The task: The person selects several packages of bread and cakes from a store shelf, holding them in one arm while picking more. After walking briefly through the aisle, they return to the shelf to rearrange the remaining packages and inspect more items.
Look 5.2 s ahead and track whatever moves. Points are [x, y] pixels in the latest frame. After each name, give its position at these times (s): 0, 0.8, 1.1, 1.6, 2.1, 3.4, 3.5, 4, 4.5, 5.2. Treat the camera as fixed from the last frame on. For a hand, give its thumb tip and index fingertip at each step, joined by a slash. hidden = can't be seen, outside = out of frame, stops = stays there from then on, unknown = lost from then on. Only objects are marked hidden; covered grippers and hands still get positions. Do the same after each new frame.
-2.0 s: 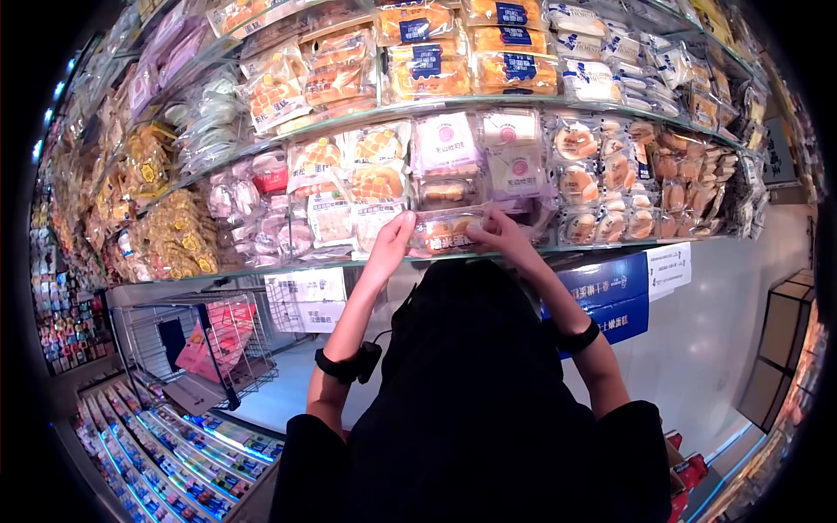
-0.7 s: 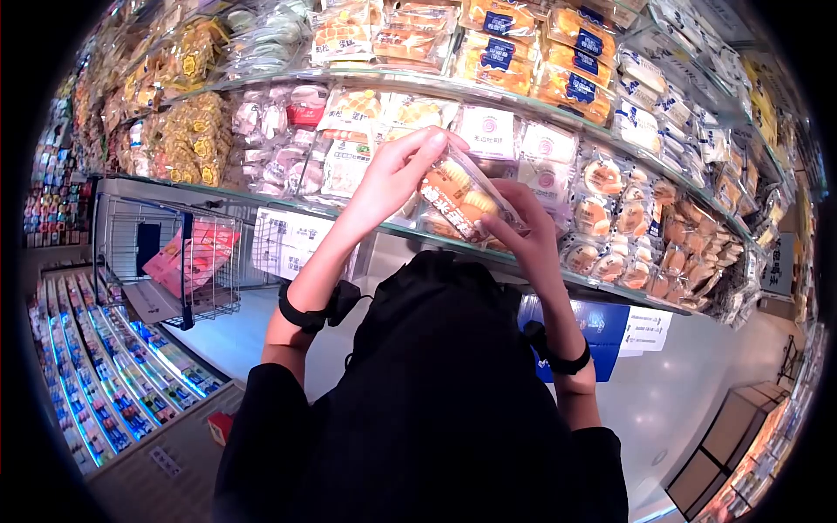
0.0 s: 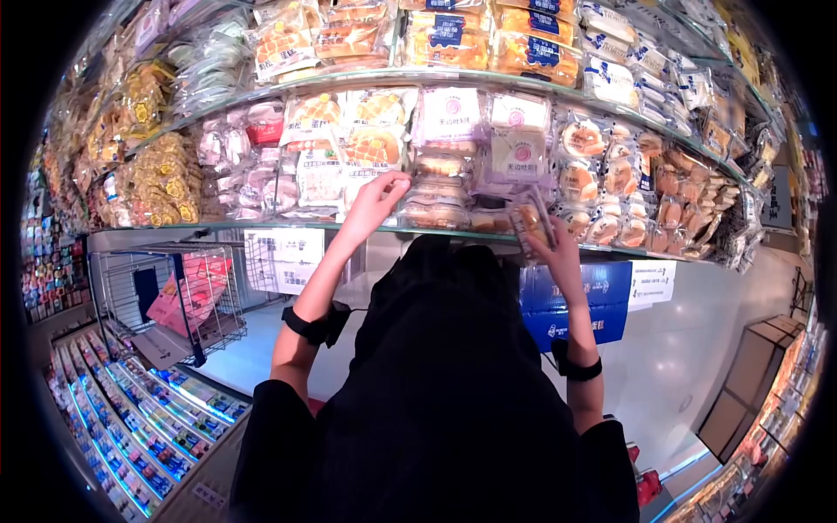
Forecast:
clear cake pack with orange label: [531, 224] [436, 167] stops
purple and white cake packet: [518, 157] [518, 157] [513, 161] [550, 160] [606, 208] [593, 320] [593, 323] [587, 308] [535, 262] [592, 318]
purple and white cake packet: hidden hidden hidden [506, 177] [509, 178] [578, 294] [579, 297] [566, 287] [513, 256] [576, 301]
purple and white cake packet: hidden hidden hidden hidden hidden [504, 173] [506, 175] [505, 177] [503, 251] [569, 276]
left hand: [408, 183]/[409, 179] [411, 224]/[405, 193] [422, 210]/[417, 185] [486, 173]/[470, 158] [506, 172]/[490, 155] [487, 178]/[484, 158] [490, 180]/[492, 160] [482, 169]/[479, 166] [524, 205]/[527, 200] [488, 189]/[498, 181]
right hand: [529, 234]/[542, 216] [451, 174]/[442, 153] [527, 151]/[546, 135] [569, 144]/[576, 146] [637, 211]/[637, 202] [620, 313]/[623, 290] [621, 316]/[623, 291] [614, 290]/[599, 270] [566, 239]/[545, 219] [607, 302]/[597, 280]

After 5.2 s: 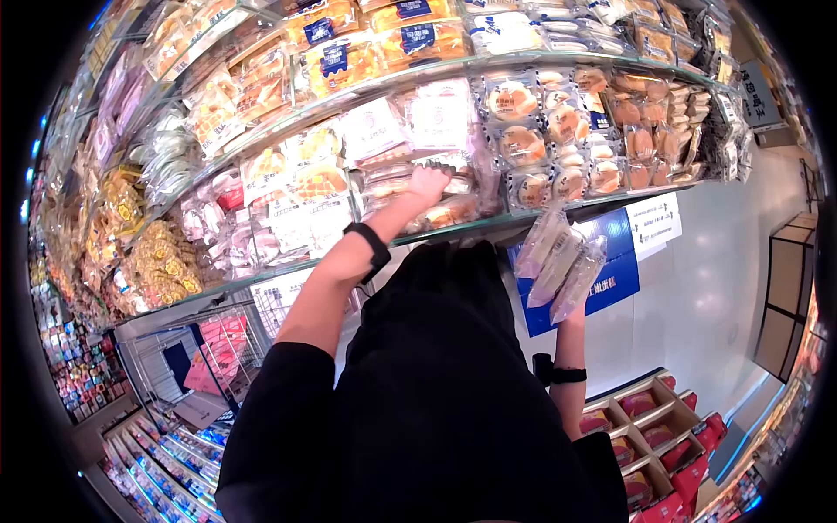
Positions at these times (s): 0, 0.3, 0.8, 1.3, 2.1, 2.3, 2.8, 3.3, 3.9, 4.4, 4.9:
purple and white cake packet: [579, 280] [582, 284] [526, 246] [521, 241] [587, 379] hidden hidden hidden hidden hidden hidden
purple and white cake packet: [556, 267] [558, 270] [491, 243] [492, 237] [570, 368] hidden hidden hidden hidden hidden hidden
purple and white cake packet: [539, 243] [539, 246] [465, 234] [466, 229] [557, 357] hidden hidden hidden hidden hidden hidden
purple and white cake packet: [445, 165] [445, 178] [429, 229] [444, 230] [539, 354] hidden hidden hidden hidden hidden hidden
left hand: [436, 184]/[444, 173] [427, 182]/[426, 162] [423, 194]/[431, 193] [433, 182]/[443, 192] [534, 348]/[547, 321] [537, 398]/[547, 386] [533, 438]/[536, 430] [546, 463]/[547, 457] [538, 464]/[539, 458] [474, 476]/[476, 453] [484, 472]/[481, 469]
right hand: [588, 258]/[573, 239] [583, 256]/[571, 237] [546, 218]/[526, 201] [529, 202]/[499, 199] [587, 350]/[588, 335] unknown

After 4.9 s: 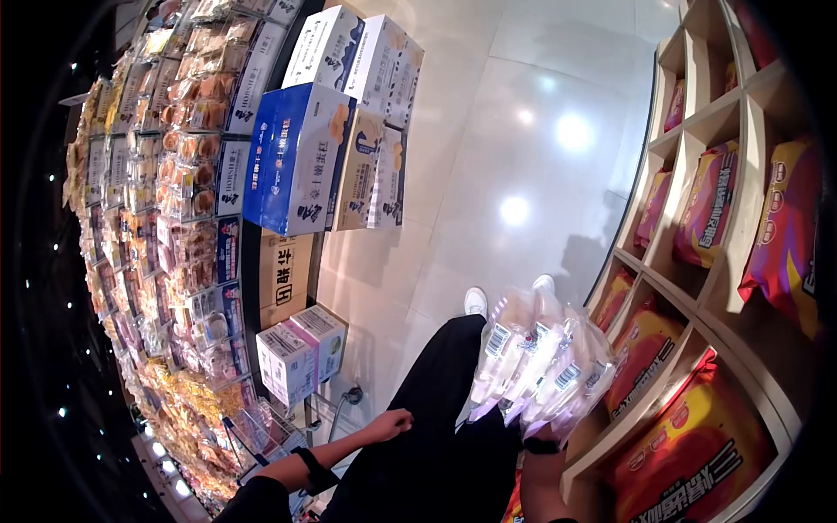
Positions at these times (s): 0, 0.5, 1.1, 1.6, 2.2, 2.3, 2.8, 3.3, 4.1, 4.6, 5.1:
purple and white cake packet: hidden hidden hidden hidden hidden hidden hidden [171, 276] [155, 218] [140, 225] [138, 232]
purple and white cake packet: hidden hidden hidden hidden hidden hidden hidden [179, 284] [162, 232] [149, 229] [146, 235]
purple and white cake packet: hidden hidden hidden hidden hidden hidden hidden [182, 288] [167, 240] [157, 229] [155, 234]
purple and white cake packet: hidden hidden hidden hidden hidden hidden hidden [189, 301] [171, 253] [163, 237] [161, 239]
left hand: [410, 424]/[405, 420] [366, 471]/[371, 469] [355, 500]/[369, 495] [360, 502]/[375, 489] [342, 501]/[356, 493] [342, 499]/[354, 494] [312, 479]/[321, 479] [275, 440]/[284, 436] [171, 304]/[174, 303] [176, 251]/[178, 245] [177, 236]/[177, 233]

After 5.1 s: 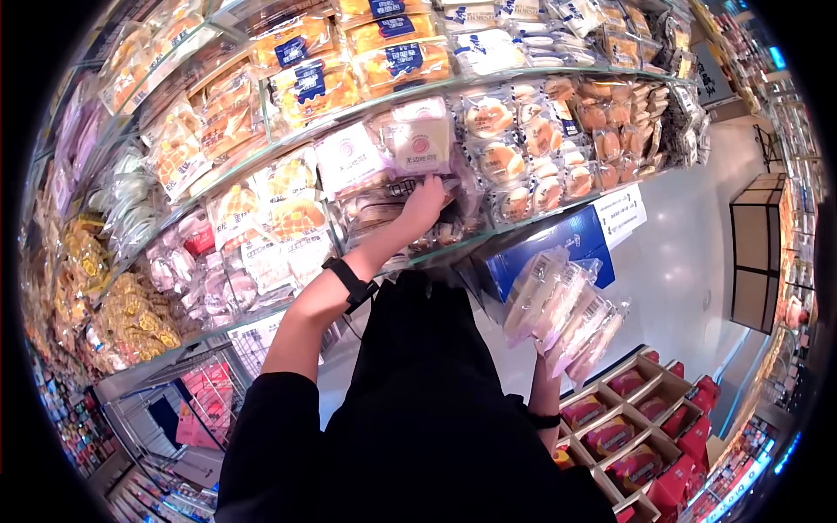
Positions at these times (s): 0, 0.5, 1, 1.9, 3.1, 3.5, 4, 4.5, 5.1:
purple and white cake packet: [598, 340] [609, 323] [608, 312] [609, 296] [614, 316] [613, 311] [603, 292] hidden hidden
purple and white cake packet: [578, 329] [589, 315] [587, 304] [586, 287] [594, 306] [592, 301] [582, 283] hidden hidden
purple and white cake packet: [556, 306] [564, 288] [564, 281] [559, 267] [571, 281] [568, 279] [556, 263] hidden hidden
purple and white cake packet: [531, 293] [537, 280] [536, 276] [531, 265] [546, 277] [540, 272] [529, 255] hidden hidden
purple and white cake packet: [420, 144] [420, 144] [420, 144] [420, 144] [434, 173] [437, 134] [438, 129] [440, 135] [453, 148]
left hand: [434, 192]/[434, 182] [432, 221]/[428, 205] [422, 215]/[421, 205] [349, 217]/[351, 203] [418, 157]/[417, 141] [420, 116]/[414, 107] [428, 150]/[430, 120] [429, 167]/[430, 131] [402, 246]/[389, 224]
right hand: [582, 312]/[566, 291] [590, 302]/[575, 281] [592, 293]/[576, 272] [591, 272]/[573, 252] [600, 291]/[587, 269] [597, 288]/[584, 266] [594, 274]/[581, 252] unknown

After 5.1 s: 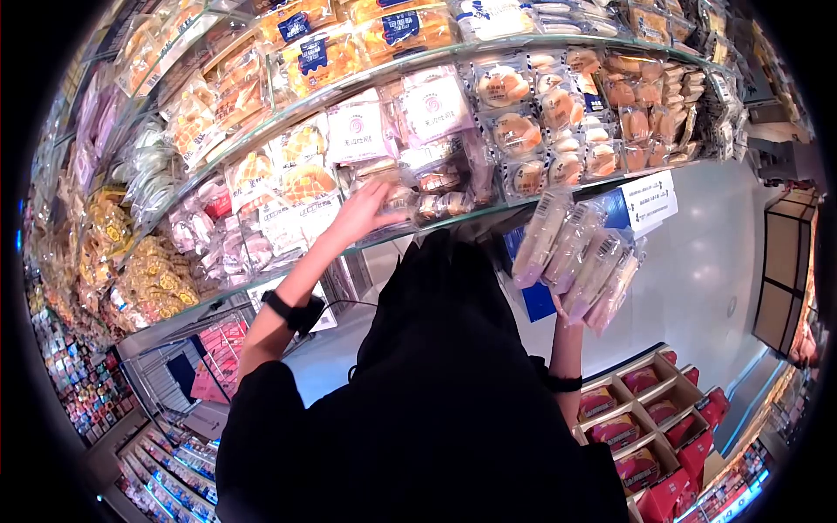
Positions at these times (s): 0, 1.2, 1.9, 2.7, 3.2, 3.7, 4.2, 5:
purple and white cake packet: [358, 131] [358, 131] [358, 131] [358, 131] [358, 131] [358, 131] [358, 131] [368, 162]
clear pack of golden cakes: [388, 192] [441, 154] [438, 173] [442, 170] [446, 166] [434, 160] stops
left hand: [404, 213]/[393, 190] [443, 166]/[431, 137] [439, 172]/[434, 170] [439, 168]/[436, 150] [449, 174]/[432, 152] [446, 126]/[445, 134] [451, 179]/[450, 174] [361, 145]/[346, 143]

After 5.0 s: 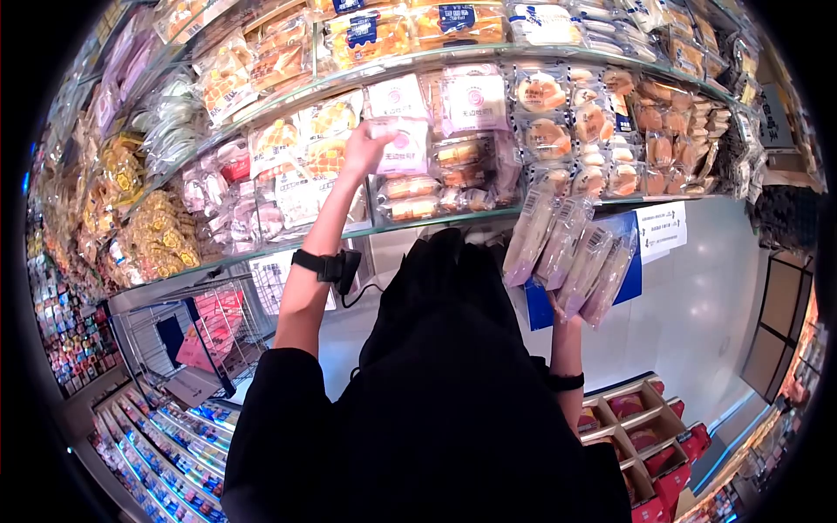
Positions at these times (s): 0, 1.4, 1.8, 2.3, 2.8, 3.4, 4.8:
purple and white cake packet: hidden hidden [433, 190] [393, 196] [399, 198] [394, 194] hidden
purple and white cake packet: [399, 145] [471, 122] stops
purple and white cake packet: [395, 99] [395, 99] [395, 99] [395, 99] [395, 99] [395, 99] [378, 103]
left hand: [395, 127]/[379, 124] [410, 178]/[418, 172] [387, 174]/[383, 158] [397, 205]/[363, 172] [406, 210]/[359, 171] [399, 198]/[358, 173] [430, 184]/[398, 139]

